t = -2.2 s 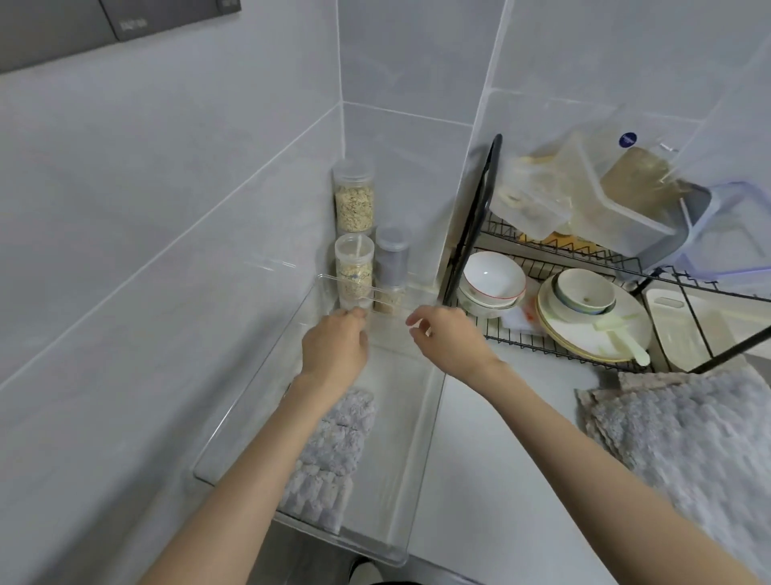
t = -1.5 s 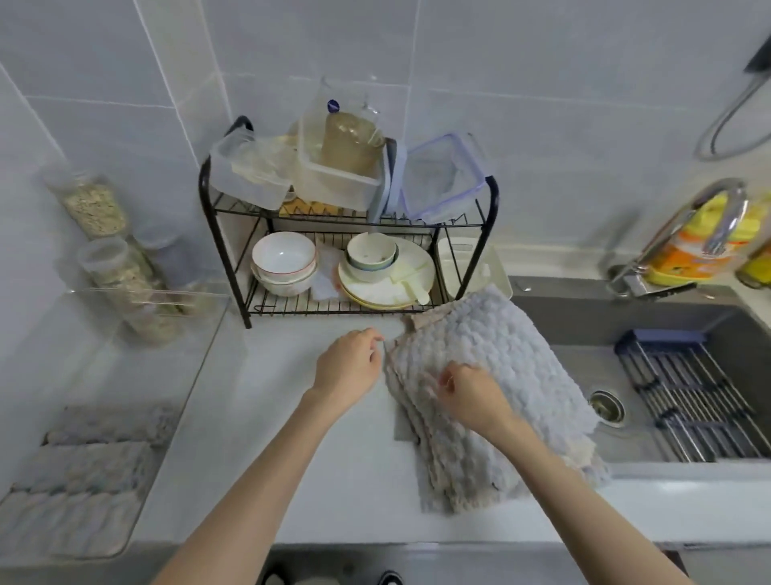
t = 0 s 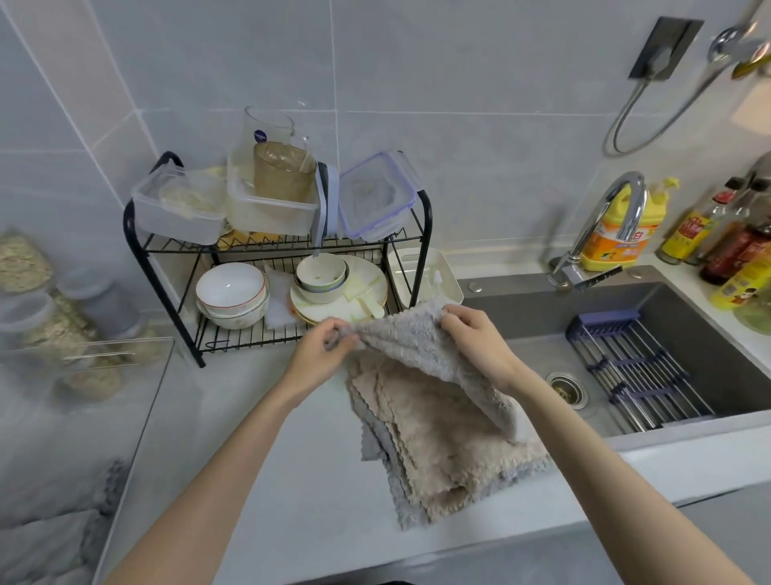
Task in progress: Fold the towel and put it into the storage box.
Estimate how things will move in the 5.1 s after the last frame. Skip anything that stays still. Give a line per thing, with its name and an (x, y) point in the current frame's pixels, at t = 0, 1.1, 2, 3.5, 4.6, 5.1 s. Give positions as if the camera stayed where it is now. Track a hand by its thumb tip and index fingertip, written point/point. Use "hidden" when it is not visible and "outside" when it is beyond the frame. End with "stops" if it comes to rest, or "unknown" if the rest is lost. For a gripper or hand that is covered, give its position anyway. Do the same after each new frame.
gray textured towel: (422, 344) (279, 364) (303, 497) (296, 477) (291, 408) (274, 408)
left hand: (358, 336)/(357, 338) (179, 378)/(201, 372) (207, 525)/(215, 541) (235, 512)/(249, 477) (241, 443)/(249, 420) (217, 482)/(219, 461)
right hand: (439, 318)/(456, 333) (338, 343)/(341, 352) (346, 469)/(353, 464) (325, 480)/(320, 450) (273, 405)/(270, 389) (276, 498)/(277, 474)

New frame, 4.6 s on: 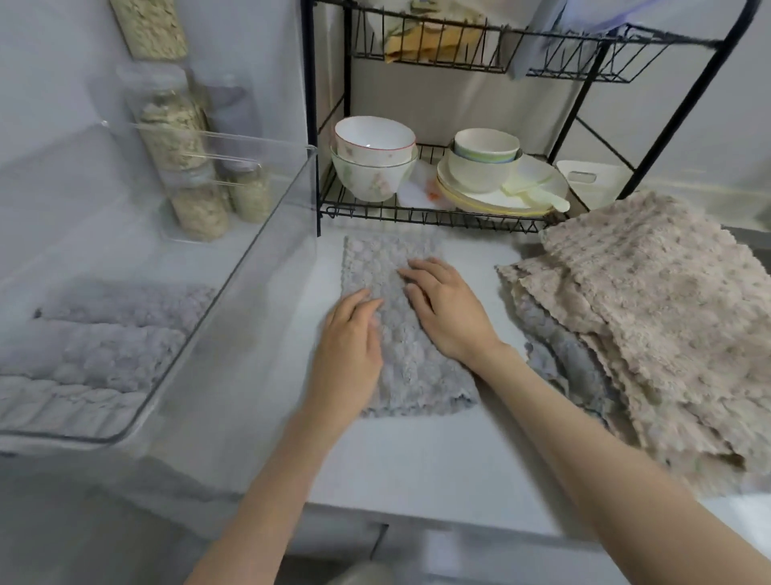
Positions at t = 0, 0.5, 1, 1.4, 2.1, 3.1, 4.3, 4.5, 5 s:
gray textured towel: (400, 326) (389, 341) (396, 346) (408, 355) (399, 374) (406, 349) (406, 336) stops
left hand: (365, 316)/(376, 294) (335, 348)/(342, 322) (352, 365)/(365, 349) (382, 371)/(378, 349) (343, 392)/(376, 394) (363, 370)/(331, 400) (354, 340)/(337, 361) (350, 338)/(333, 353) (347, 371)/(375, 359)
right hand: (408, 285)/(402, 270) (416, 390)/(416, 362) (463, 383)/(456, 381) (474, 406)/(460, 391) (480, 444)/(446, 415) (467, 358)/(455, 364) (400, 398)/(373, 367) (412, 390)/(389, 350) (458, 398)/(428, 355)

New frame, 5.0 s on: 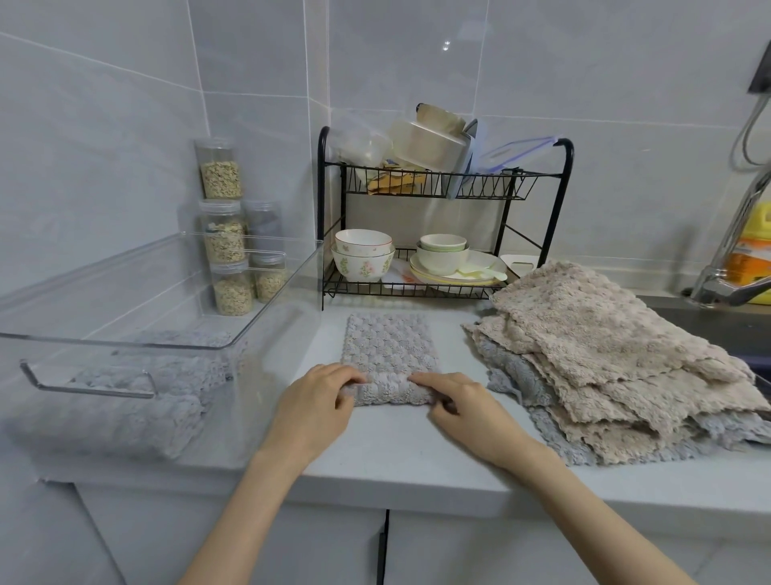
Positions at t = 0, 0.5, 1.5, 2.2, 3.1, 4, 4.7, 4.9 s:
left hand: (347, 387)/(368, 377) (357, 358)/(348, 376) (353, 350)/(342, 366) (365, 376)/(376, 350) (363, 347)/(352, 368) (364, 346)/(347, 371) (368, 374)/(383, 349) (369, 368)/(375, 353)
right hand: (434, 403)/(408, 372) (444, 361)/(439, 368) (397, 373)/(382, 348) (434, 377)/(419, 346) (445, 348)/(441, 349) (416, 373)/(404, 350) (443, 378)/(421, 346) (445, 369)/(434, 357)

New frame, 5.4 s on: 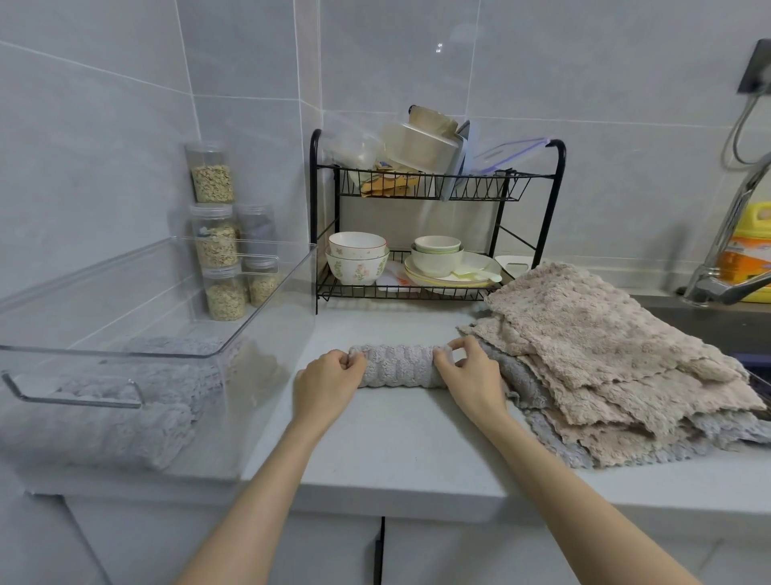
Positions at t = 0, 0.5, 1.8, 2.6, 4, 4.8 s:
gray textured towel: (399, 367) (390, 364) (411, 323) (245, 247) (198, 316) (198, 316)
left hand: (355, 353)/(344, 381) (358, 352)/(358, 348) (362, 293)/(365, 297) (189, 222)/(196, 220) (162, 291)/(184, 289) (463, 259)/(475, 258)
right hand: (439, 349)/(448, 350) (397, 362)/(381, 348) (389, 308)/(403, 312) (226, 226)/(242, 232) (220, 258)/(211, 264) (555, 332)/(566, 334)

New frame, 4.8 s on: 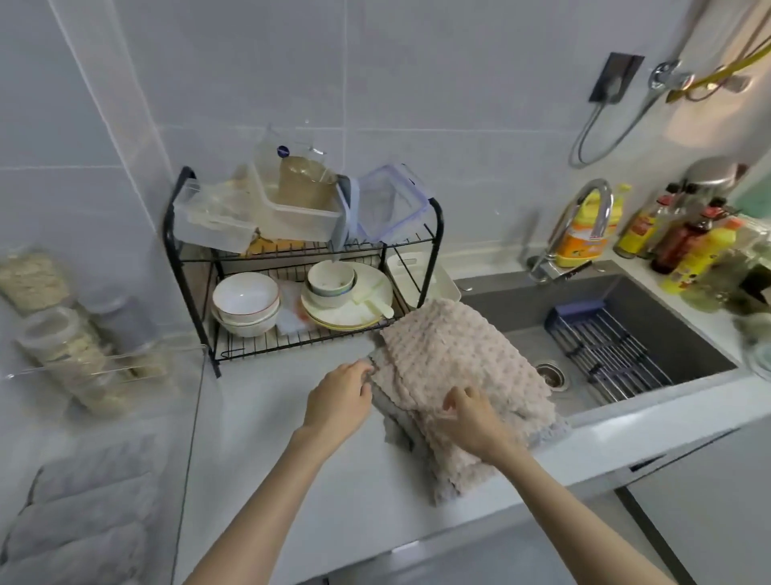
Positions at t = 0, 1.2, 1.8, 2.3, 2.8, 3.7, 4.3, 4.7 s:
beige textured towel: (464, 368) (456, 340) (314, 338) (331, 418) (328, 494) (337, 480) (330, 491) (336, 483)
left hand: (363, 378)/(373, 361) (398, 330)/(402, 333) (218, 299)/(230, 293) (259, 435)/(268, 433) (241, 507)/(258, 487) (251, 486)/(262, 442) (289, 488)/(263, 460) (282, 482)/(254, 458)
right hand: (437, 413)/(445, 404) (525, 296)/(523, 312) (402, 280)/(399, 288) (393, 389)/(404, 399) (384, 432)/(391, 446) (374, 412)/(367, 395) (343, 457)/(334, 425) (367, 444)/(356, 423)

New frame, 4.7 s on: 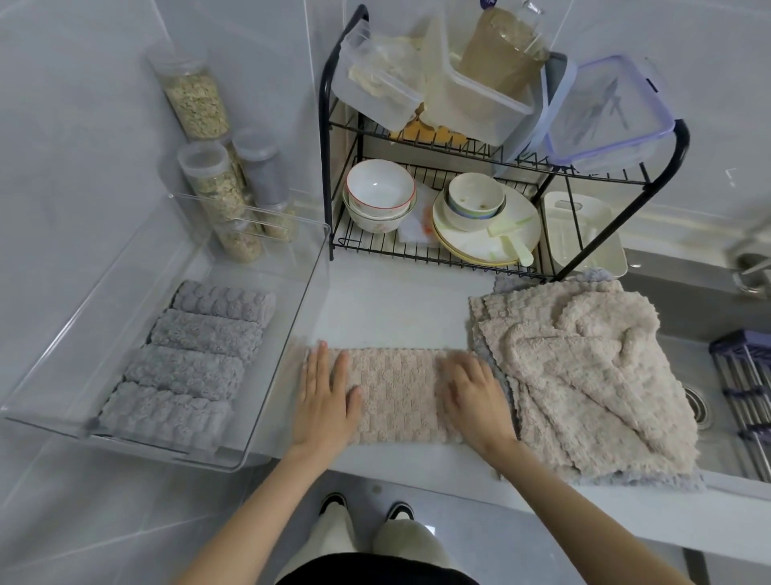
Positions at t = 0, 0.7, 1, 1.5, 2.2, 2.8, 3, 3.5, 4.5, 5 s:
beige textured towel: (398, 396) (385, 386) (393, 378) (389, 370) (390, 363) (392, 372) (391, 373) (393, 363) stops
left hand: (356, 385)/(338, 351) (352, 402)/(360, 391) (375, 409)/(378, 398) (379, 430)/(386, 420) (371, 436)/(372, 422) (367, 457)/(381, 424) (349, 453)/(373, 431) (359, 410)/(348, 433) (359, 411)/(347, 426) (373, 432)/(383, 407)
right hand: (448, 387)/(443, 362) (408, 347)/(398, 319) (415, 388)/(407, 371) (435, 453)/(413, 429) (440, 424)/(428, 418) (442, 453)/(417, 425) (442, 448)/(421, 428) (440, 397)/(451, 417) (434, 427)/(420, 395) (436, 414)/(418, 391)

